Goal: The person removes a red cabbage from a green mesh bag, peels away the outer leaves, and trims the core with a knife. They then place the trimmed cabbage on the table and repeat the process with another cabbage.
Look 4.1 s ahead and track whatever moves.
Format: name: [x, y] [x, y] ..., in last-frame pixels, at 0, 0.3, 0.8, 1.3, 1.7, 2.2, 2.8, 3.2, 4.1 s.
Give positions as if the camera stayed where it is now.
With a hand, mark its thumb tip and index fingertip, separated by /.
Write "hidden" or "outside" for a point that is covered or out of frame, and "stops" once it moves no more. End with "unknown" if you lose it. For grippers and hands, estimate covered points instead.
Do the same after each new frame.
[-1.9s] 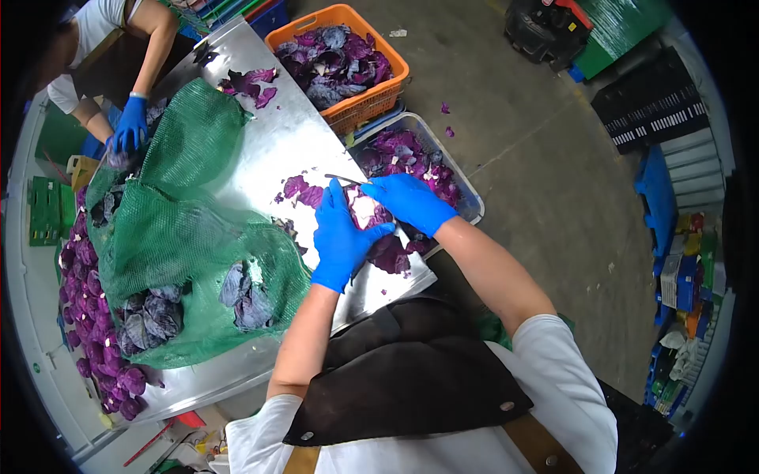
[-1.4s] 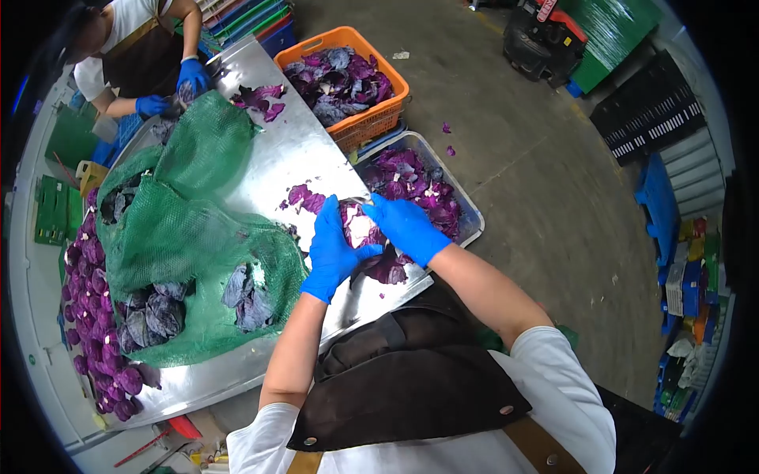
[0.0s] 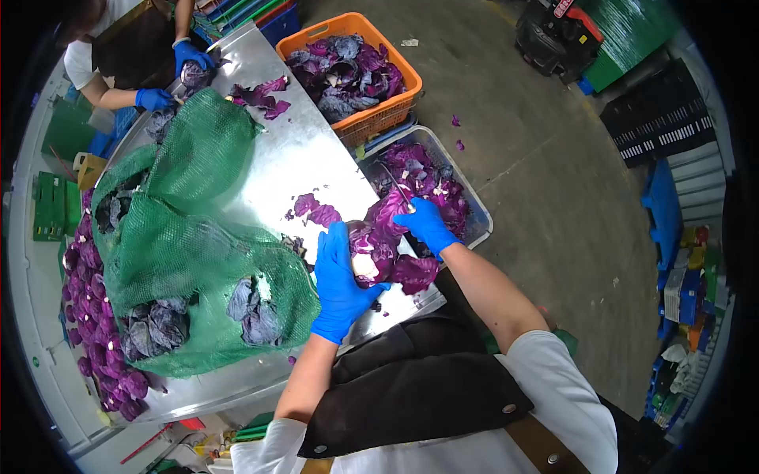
large red cabbage: [369, 252] [363, 248] [356, 248] [353, 240] [361, 239] [361, 230] [367, 259] [354, 256] [357, 256]
curved knife: [400, 192] [384, 227] [403, 211] [380, 223] [415, 214] [402, 218] [388, 223] [376, 228] [378, 232]
left hand: [385, 281]/[342, 224] [371, 277]/[326, 225] [374, 270]/[315, 230] [369, 254]/[313, 206] [383, 256]/[317, 210] [383, 250]/[317, 207] [386, 288]/[330, 235] [375, 287]/[319, 231] [383, 275]/[321, 254]
right hand: [394, 218]/[405, 201] [368, 252]/[368, 210] [398, 238]/[404, 236] [381, 241]/[382, 219] [408, 234]/[427, 200] [366, 221]/[368, 197] [383, 199]/[395, 201] [368, 259]/[376, 223] [373, 250]/[389, 233]

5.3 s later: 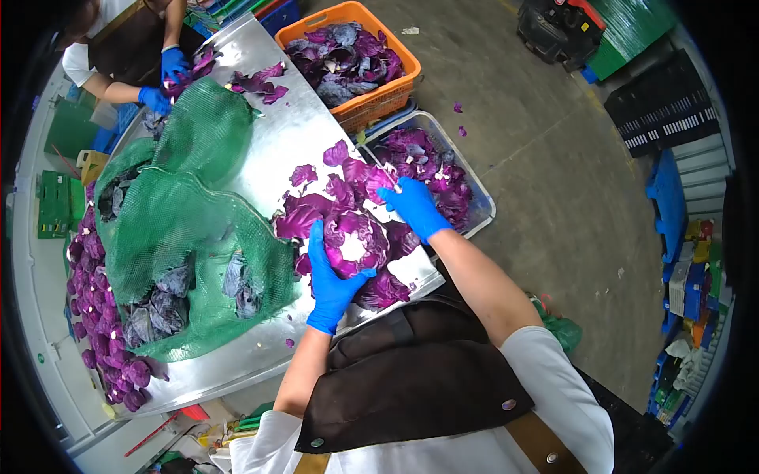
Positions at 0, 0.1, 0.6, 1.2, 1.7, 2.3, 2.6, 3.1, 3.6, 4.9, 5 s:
large red cabbage: [355, 244] [352, 236] [353, 234] [351, 237] [335, 253] [339, 250] [327, 253] [348, 252] [339, 251] [338, 243] [328, 245]
curved knife: [385, 175] [382, 212] [375, 212] [389, 214] [377, 210] [363, 206] [370, 195] [355, 209] [336, 227] [365, 205] [379, 209]
right hand: [377, 194]/[390, 196] [366, 224]/[379, 190] [379, 235]/[379, 208] [383, 241]/[390, 231] [352, 238]/[380, 186] [350, 225]/[360, 216] [363, 214]/[376, 202] [390, 185]/[411, 158] [359, 236]/[360, 225] [369, 226]/[381, 201] [381, 231]/[391, 202]

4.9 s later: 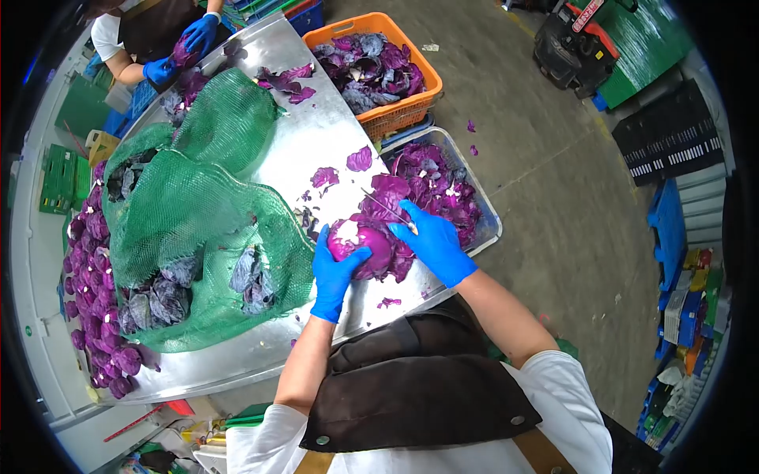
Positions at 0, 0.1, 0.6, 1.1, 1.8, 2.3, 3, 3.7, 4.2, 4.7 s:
large red cabbage: [358, 246] [349, 247] [357, 250] [360, 248] [359, 264] [361, 264] [359, 257] [359, 265] [358, 278] [352, 277]
curved knife: [389, 211] [400, 217] [363, 245] [363, 234] [376, 241] [373, 269] [358, 260] [408, 236] [433, 210] [457, 184]
left hand: [368, 252]/[330, 227] [351, 252]/[320, 226] [381, 268]/[335, 226] [386, 261]/[347, 219] [372, 288]/[334, 238] [375, 287]/[342, 233] [372, 271]/[340, 225] [381, 283]/[329, 247] [372, 296]/[337, 263] [328, 284]/[338, 260]
right hand: [392, 232]/[404, 209] [401, 238]/[412, 211] [379, 261]/[387, 227] [379, 244]/[381, 224] [381, 263]/[386, 234] [386, 272]/[382, 262] [382, 263]/[375, 243] [394, 268]/[400, 252] [378, 275]/[392, 215] [450, 204]/[457, 189]

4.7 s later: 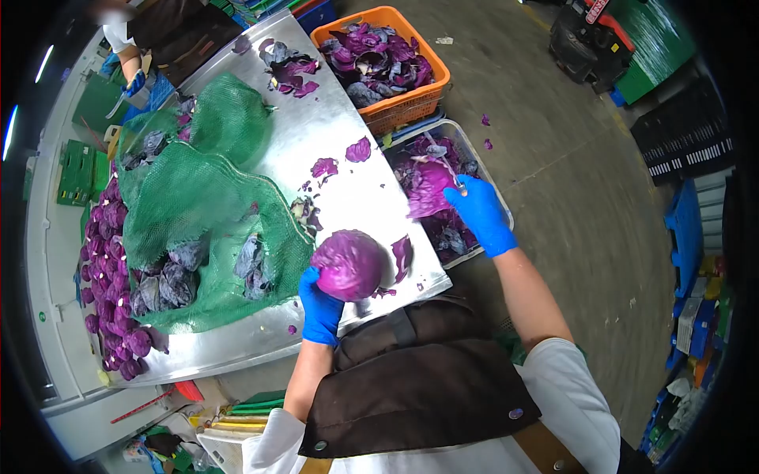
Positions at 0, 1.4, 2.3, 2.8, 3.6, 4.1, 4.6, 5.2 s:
large red cabbage: [349, 265] [129, 317] [134, 343] stops
small red cabbage: [179, 284] [179, 284] [179, 284] [179, 284] [179, 284] [197, 302] [207, 344] [208, 348]
curved knife: [452, 173] [381, 267] [378, 215] [377, 237] [379, 239] [375, 241] [296, 245] [392, 173]
green mesh bag: [216, 235] [216, 235] [217, 235] [223, 266] [223, 273] stops
left hand: [317, 270]/[330, 247] [116, 336]/[115, 321] [223, 310]/[213, 298] [241, 374]/[243, 387] [208, 359]/[187, 331] [211, 316]/[173, 294] [205, 339]/[172, 345] [187, 357]/[192, 342]
right hand: [443, 194]/[453, 179] [368, 235]/[366, 245] [372, 233]/[373, 239] [366, 239]/[370, 246] [367, 240]/[370, 248] [365, 245]/[368, 249] [294, 257]/[300, 261] [386, 180]/[392, 174]

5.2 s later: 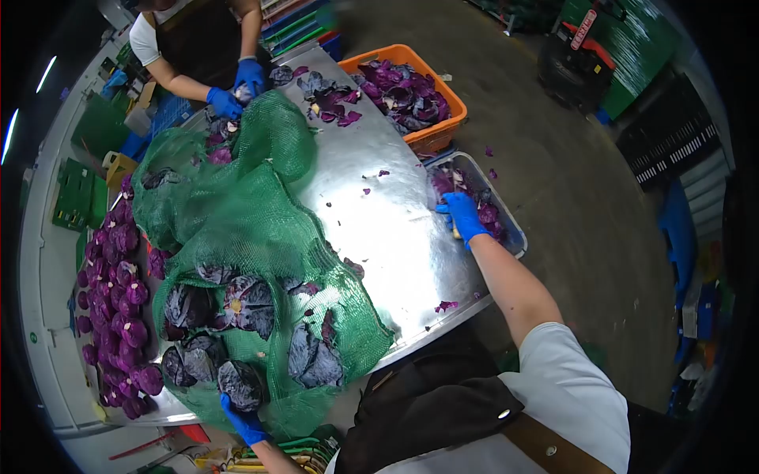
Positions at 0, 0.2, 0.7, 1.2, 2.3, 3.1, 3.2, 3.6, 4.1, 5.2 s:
small red cabbage: [241, 385] [258, 351] [410, 268] [416, 274] [421, 259] [412, 279] [417, 277] [414, 263] [409, 279] [413, 265]
curved knife: [440, 197] [454, 204] [462, 254] [452, 264] [438, 226] [477, 204] [459, 223] [426, 246] [463, 210] [420, 244]
left hand: [223, 395]/[226, 379] [236, 379]/[238, 352] [438, 285]/[395, 241] [441, 292]/[405, 239] [450, 273]/[402, 236] [432, 297]/[404, 250] [442, 295]/[406, 243] [456, 268]/[398, 236] [436, 295]/[388, 256] [448, 266]/[395, 238]
right hand: [436, 203]/[439, 198] [444, 226]/[444, 222] [459, 267]/[457, 259] [459, 273]/[462, 271] [461, 253]/[448, 219] [476, 215]/[476, 203] [453, 231]/[451, 210] [435, 258]/[438, 241] [463, 220]/[468, 227] [434, 252]/[433, 242]

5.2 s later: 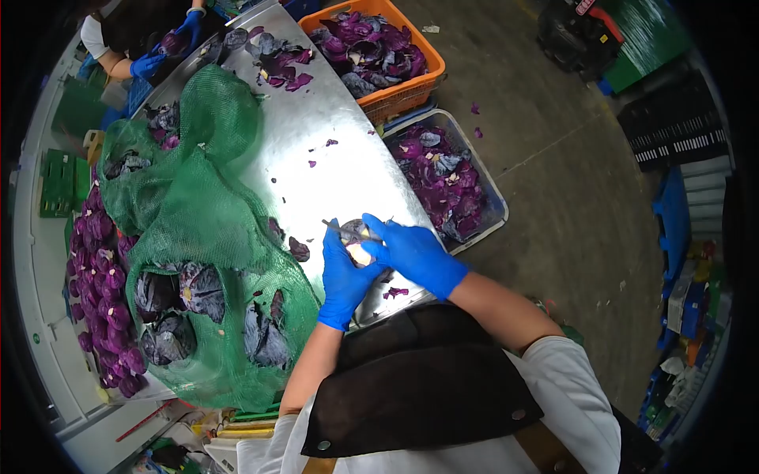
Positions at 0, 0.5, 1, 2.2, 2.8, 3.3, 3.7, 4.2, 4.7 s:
small red cabbage: [362, 246] [365, 253] [369, 244] [355, 245] [360, 237] [365, 253] [364, 266] [370, 269] [359, 267]
curved knife: [356, 235] [398, 218] [359, 208] [412, 209] [375, 223] [379, 234] [411, 218] [384, 242] [406, 221]
left hand: [389, 259]/[333, 223] [382, 275]/[337, 226] [393, 258]/[335, 219] [371, 265]/[327, 226] [386, 258]/[330, 227] [378, 284]/[349, 225] [387, 282]/[353, 240] [396, 294]/[339, 248] [383, 293]/[333, 249]
right hand: [369, 245]/[374, 230] [383, 226]/[388, 215] [379, 237]/[380, 215] [397, 222]/[402, 212] [388, 245]/[392, 230] [364, 248]/[365, 225] [399, 223]/[412, 219] [374, 256]/[382, 240] [404, 232]/[411, 231]

